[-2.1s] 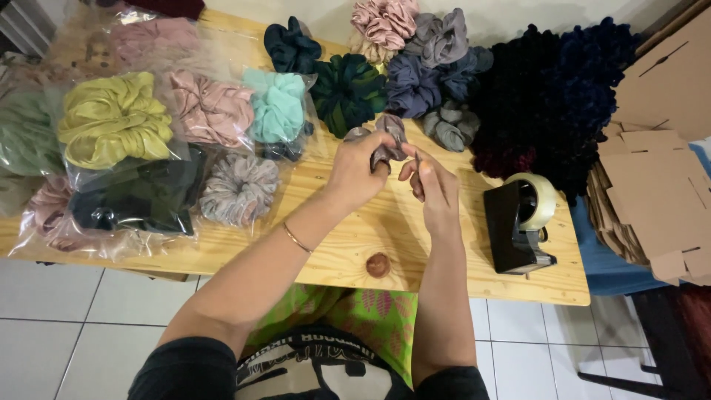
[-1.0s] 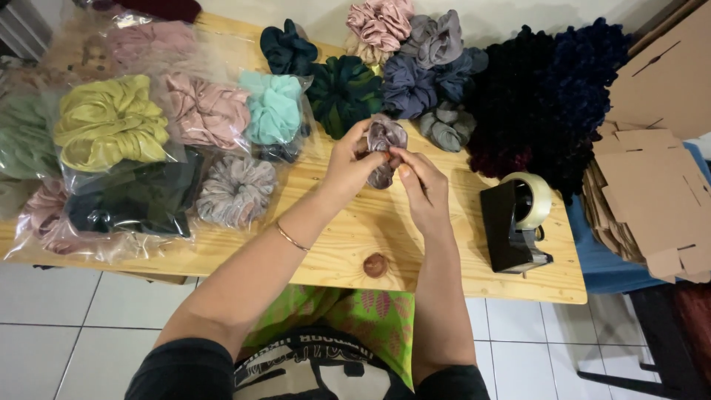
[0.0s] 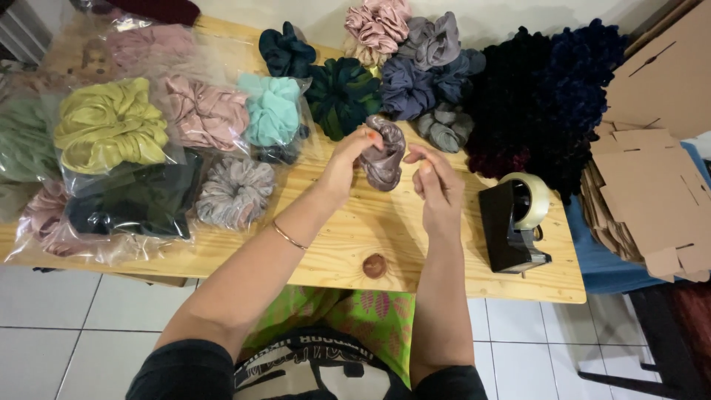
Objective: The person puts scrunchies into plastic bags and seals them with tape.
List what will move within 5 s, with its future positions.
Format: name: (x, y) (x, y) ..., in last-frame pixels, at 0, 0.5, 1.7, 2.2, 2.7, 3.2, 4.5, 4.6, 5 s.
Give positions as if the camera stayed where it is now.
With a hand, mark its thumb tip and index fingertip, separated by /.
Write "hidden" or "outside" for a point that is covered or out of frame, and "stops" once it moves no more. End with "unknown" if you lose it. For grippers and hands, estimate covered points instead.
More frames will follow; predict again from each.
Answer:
mauve satin scrunchie: (382, 153) (384, 139) (391, 154) (403, 170) (404, 178) (408, 170) (395, 166) (393, 168) (391, 157)
small black thread snips: (424, 180) (434, 184) (427, 180) (439, 172) (443, 170) (444, 173) (444, 175) (437, 176) (439, 166)
left hand: (378, 142)/(383, 144) (386, 162)/(394, 127) (381, 153)/(388, 124) (401, 172)/(406, 137) (404, 173)/(409, 148) (406, 179)/(404, 163) (393, 171)/(402, 160) (394, 176)/(403, 163) (392, 159)/(395, 141)
right hand: (425, 163)/(412, 148) (420, 162)/(409, 147) (405, 174)/(411, 150) (423, 159)/(421, 168) (430, 159)/(426, 169) (430, 159)/(424, 169) (414, 167)/(427, 152) (410, 169)/(427, 149) (437, 168)/(428, 143)

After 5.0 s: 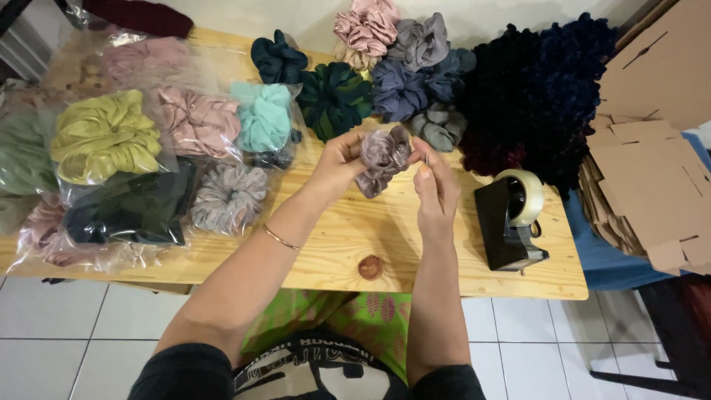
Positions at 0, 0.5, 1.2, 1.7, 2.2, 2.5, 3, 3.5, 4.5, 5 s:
mauve satin scrunchie: (382, 158) (374, 149) (373, 175) (367, 171) (377, 150) (380, 148) (390, 157) (390, 168) (387, 168) (392, 174)
small black thread snips: (428, 164) (431, 185) (409, 191) (419, 186) (410, 183) (404, 179) (413, 178) (430, 180) (414, 178) (423, 178)
left hand: (382, 159)/(385, 142) (378, 151)/(376, 127) (361, 138)/(380, 126) (379, 149)/(381, 152) (389, 172)/(392, 138) (387, 172)/(388, 140) (377, 173)/(393, 137) (371, 155)/(382, 138) (395, 187)/(395, 135) (388, 191)/(401, 139)
right hand: (426, 167)/(416, 142) (417, 162)/(407, 144) (388, 181)/(378, 171) (404, 174)/(391, 161) (396, 166)/(387, 163) (389, 167)/(382, 153) (390, 168)/(401, 153) (411, 160)/(405, 161) (385, 173)/(402, 145) (397, 162)/(398, 163)

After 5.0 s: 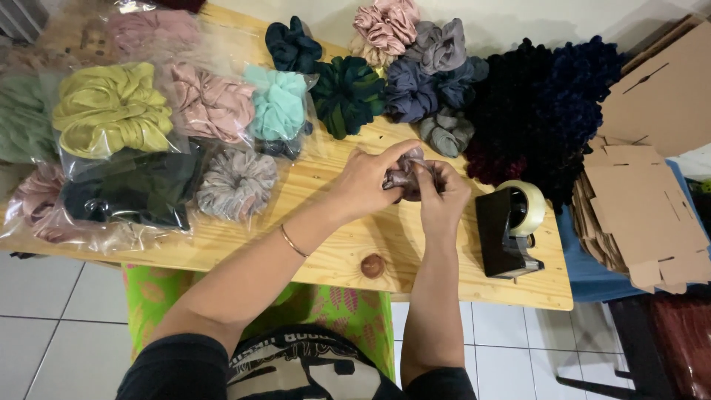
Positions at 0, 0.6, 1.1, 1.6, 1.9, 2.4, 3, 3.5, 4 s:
mauve satin scrunchie: (407, 176) (404, 180) (410, 179) (421, 164) (428, 164) (396, 175) (392, 154) (390, 161) (384, 165)
small black thread snips: (438, 182) (445, 182) (451, 183) (442, 184) (436, 185) (427, 187) (413, 182) (420, 184) (427, 187)
left hand: (400, 192)/(419, 141) (396, 181)/(418, 140) (402, 189)/(428, 147) (403, 184)/(428, 150) (409, 177)/(429, 152) (406, 164)/(417, 130) (393, 178)/(400, 136) (384, 172)/(394, 130) (383, 137)/(388, 151)
right hand: (413, 164)/(414, 166) (429, 163)/(427, 167) (439, 163)/(436, 164) (450, 164)/(446, 166) (452, 165)/(447, 169) (404, 175)/(405, 170) (402, 173)/(399, 161) (410, 169)/(400, 160) (416, 173)/(410, 158)

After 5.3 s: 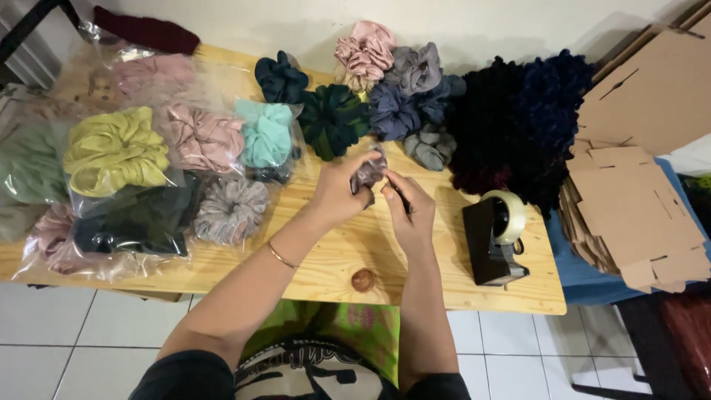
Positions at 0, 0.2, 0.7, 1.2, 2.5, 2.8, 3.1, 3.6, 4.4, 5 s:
mauve satin scrunchie: (369, 171) (374, 175) (373, 172) (380, 185) (383, 186) (385, 192) (387, 184) stops
small black thread snips: (400, 198) (399, 195) (403, 203) (418, 199) (423, 207) (415, 217) (414, 214) (418, 218) (410, 218) (406, 217)
left hand: (368, 189)/(381, 157) (372, 198)/(387, 156) (371, 187)/(377, 154) (370, 200)/(387, 158) (383, 202)/(394, 163) (387, 202)/(392, 176) (391, 201)/(394, 162) (390, 207)/(395, 167) (377, 198)/(391, 174) (380, 202)/(392, 165)
right hand: (387, 187)/(384, 173) (389, 187)/(384, 176) (388, 190)/(381, 183) (406, 187)/(397, 180) (413, 198)/(406, 188) (402, 208)/(393, 197) (407, 207)/(400, 197) (407, 206)/(396, 201) (404, 209)/(392, 194) (397, 212)/(389, 193)

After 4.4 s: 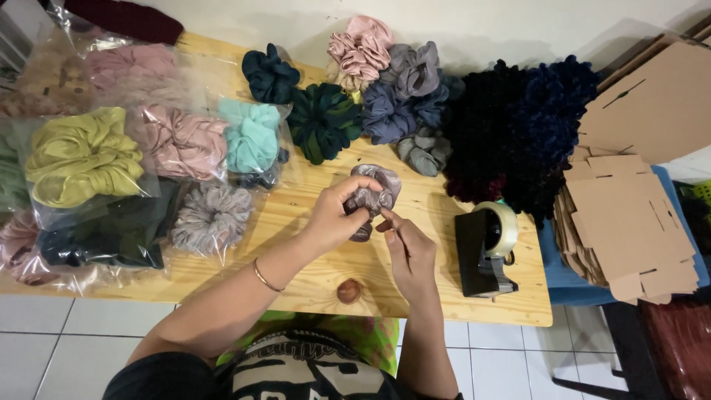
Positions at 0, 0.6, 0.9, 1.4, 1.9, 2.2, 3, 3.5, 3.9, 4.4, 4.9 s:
mauve satin scrunchie: (372, 197) (373, 197) (375, 197) (369, 188) (371, 193) (368, 193) (367, 192) (364, 192) (358, 181) (349, 174) (349, 174)
small black thread snips: (399, 237) (394, 236) (396, 236) (396, 233) (391, 228) (406, 234) (395, 230) (386, 227) (392, 215) (381, 191) (374, 186)
left hand: (366, 213)/(381, 189) (369, 217)/(383, 179) (368, 218)/(382, 188) (377, 207)/(382, 198) (374, 218)/(383, 175) (370, 213)/(375, 196) (376, 211)/(377, 178) (373, 213)/(365, 195) (367, 201)/(367, 160) (352, 190)/(359, 169) (348, 186)/(362, 167)
right hand: (393, 228)/(382, 210) (385, 230)/(379, 209) (387, 224)/(374, 210) (386, 226)/(381, 208) (381, 222)/(379, 203) (394, 222)/(386, 209) (395, 225)/(385, 199) (383, 222)/(372, 200) (380, 208)/(373, 184) (371, 178)/(371, 162) (364, 179)/(365, 166)

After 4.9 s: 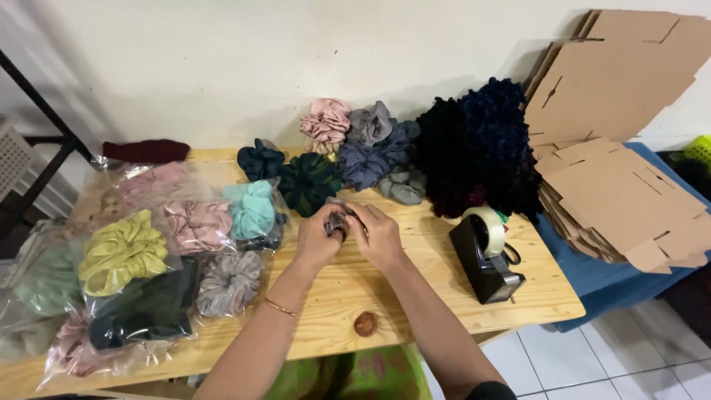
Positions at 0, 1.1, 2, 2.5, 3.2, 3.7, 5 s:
mauve satin scrunchie: (336, 219) (340, 211) (332, 206) stops
small black thread snips: (358, 221) (377, 223) (365, 222) (364, 224) (359, 218) (367, 218) (361, 208)
left hand: (339, 231)/(346, 212) (338, 232)/(328, 186) (338, 228)/(337, 210) (338, 221)/(331, 190) (341, 230)/(344, 203) stops
right hand: (347, 218)/(345, 207) (362, 211)/(350, 206) (353, 214)/(346, 210) (349, 216)/(343, 213) (349, 216)/(351, 207) (355, 209)/(355, 201) (357, 212)/(359, 194)

